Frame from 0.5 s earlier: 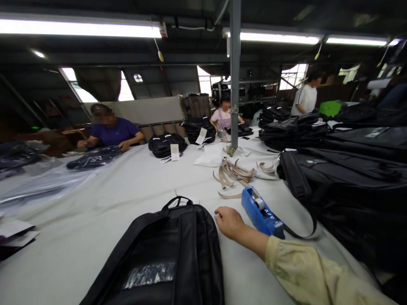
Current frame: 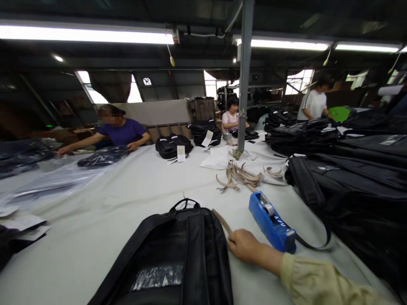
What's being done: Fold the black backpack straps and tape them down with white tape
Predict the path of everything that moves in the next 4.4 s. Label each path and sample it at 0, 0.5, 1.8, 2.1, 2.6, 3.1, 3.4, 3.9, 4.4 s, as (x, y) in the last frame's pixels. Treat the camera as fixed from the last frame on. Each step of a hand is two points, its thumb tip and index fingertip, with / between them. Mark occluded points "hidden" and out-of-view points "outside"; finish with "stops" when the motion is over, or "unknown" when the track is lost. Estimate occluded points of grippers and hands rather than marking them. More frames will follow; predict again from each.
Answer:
black backpack: hidden (168, 295) outside outside outside outside outside outside outside
white and tan paper strip: (225, 225) (255, 275) outside outside (212, 297) (190, 304) outside outside outside
right hand: (230, 245)/(232, 248) (253, 266)/(256, 253) outside outside (223, 296)/(216, 295) (179, 299)/(183, 295) outside outside outside

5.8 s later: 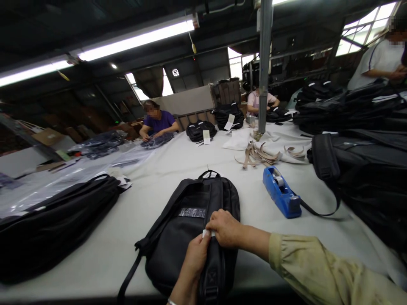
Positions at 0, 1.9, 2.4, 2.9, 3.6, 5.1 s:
right hand: (214, 234)/(207, 232) (295, 207)/(298, 210) (229, 229)/(231, 234) (218, 232)/(219, 234) (217, 230)/(218, 234) unknown

